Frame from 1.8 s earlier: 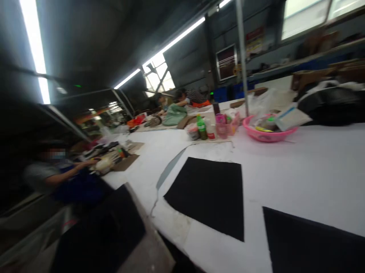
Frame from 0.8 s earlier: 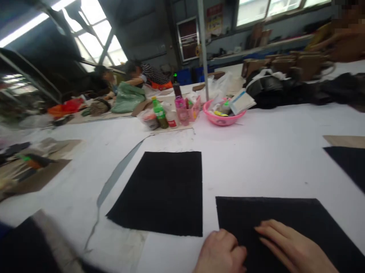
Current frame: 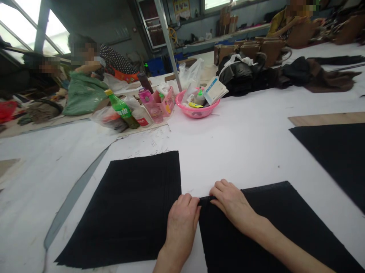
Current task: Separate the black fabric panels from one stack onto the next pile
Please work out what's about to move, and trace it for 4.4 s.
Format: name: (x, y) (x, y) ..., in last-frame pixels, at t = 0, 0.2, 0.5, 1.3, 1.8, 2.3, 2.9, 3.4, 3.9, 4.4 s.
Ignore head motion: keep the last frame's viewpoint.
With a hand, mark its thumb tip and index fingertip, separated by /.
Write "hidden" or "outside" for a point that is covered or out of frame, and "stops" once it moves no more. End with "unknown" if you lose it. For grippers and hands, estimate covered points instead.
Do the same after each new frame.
black fabric panel: (271, 235) (270, 235) (270, 235) (269, 234) (267, 233) (266, 234) (268, 236) (268, 240) (268, 243) (266, 240)
left hand: (195, 208)/(201, 207) (195, 203)/(200, 200) (197, 200)/(200, 205) (199, 201)/(203, 205) (198, 203)/(203, 205) (199, 204)/(204, 202) (198, 208)/(204, 202) (193, 212)/(199, 204) (202, 214)/(207, 201) (200, 214)/(207, 200)
right hand: (215, 199)/(213, 200) (214, 199)/(213, 199) (213, 199)/(214, 199) (214, 199)/(216, 200) (218, 196)/(211, 201) (217, 197)/(211, 201) (216, 199)/(210, 201) (217, 198)/(209, 201) (216, 199)/(209, 200) (222, 196)/(218, 199)

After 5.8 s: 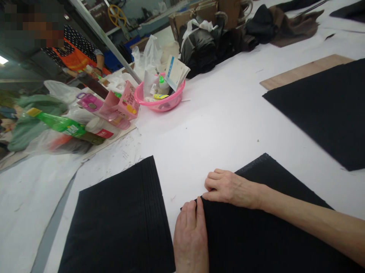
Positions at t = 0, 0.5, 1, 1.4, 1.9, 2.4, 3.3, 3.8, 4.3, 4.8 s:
black fabric panel: (257, 224) (258, 221) (255, 219) (261, 222) (261, 220) (261, 220) (267, 219) (266, 213) stops
left hand: (193, 219)/(199, 200) (195, 216)/(201, 198) (196, 212)/(204, 194) (199, 210)/(208, 193) (202, 210)/(212, 191) (205, 207)/(214, 190) (210, 202)/(223, 185) (215, 199)/(226, 183) (218, 196)/(230, 180) (221, 193)/(234, 177)
right hand: (208, 195)/(207, 198) (215, 187)/(214, 194) (215, 189)/(214, 193) (219, 184)/(220, 188) (225, 182)/(220, 188) (225, 185)/(219, 187) (235, 178)/(230, 181) (240, 173)/(236, 179) (241, 174)/(237, 178) (248, 170)/(244, 174)

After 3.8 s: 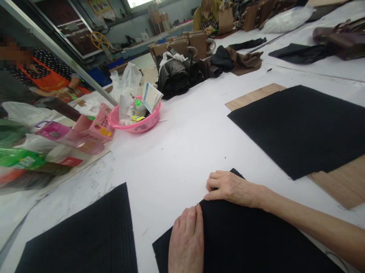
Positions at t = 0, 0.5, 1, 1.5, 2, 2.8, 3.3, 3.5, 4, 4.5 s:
black fabric panel: (235, 237) (236, 236) (236, 234) (236, 232) (237, 231) (239, 228) (242, 225) (242, 225) (243, 222) (243, 221)
left hand: (189, 228)/(200, 207) (192, 223)/(203, 202) (195, 219)/(206, 199) (196, 216)/(208, 198) (199, 213)/(210, 194) (204, 207)/(216, 189) (205, 205)/(217, 188) (207, 203)/(219, 186) (210, 201)/(221, 183) (215, 196)/(223, 182)
right hand: (210, 195)/(208, 201) (211, 196)/(208, 200) (217, 191)/(214, 195) (217, 190)/(214, 194) (221, 183)/(218, 189) (225, 181)/(222, 186) (229, 177)/(227, 182) (229, 179)/(227, 182) (232, 175)/(231, 179) (233, 176)/(230, 179)

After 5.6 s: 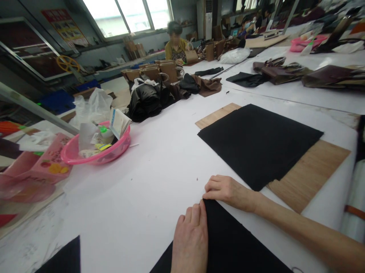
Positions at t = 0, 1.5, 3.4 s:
black fabric panel: (221, 248) (218, 258) outside
left hand: (195, 223)/(203, 203) (200, 222)/(206, 200) outside
right hand: (208, 195)/(206, 199) (215, 198)/(208, 197) (190, 230)/(188, 224)

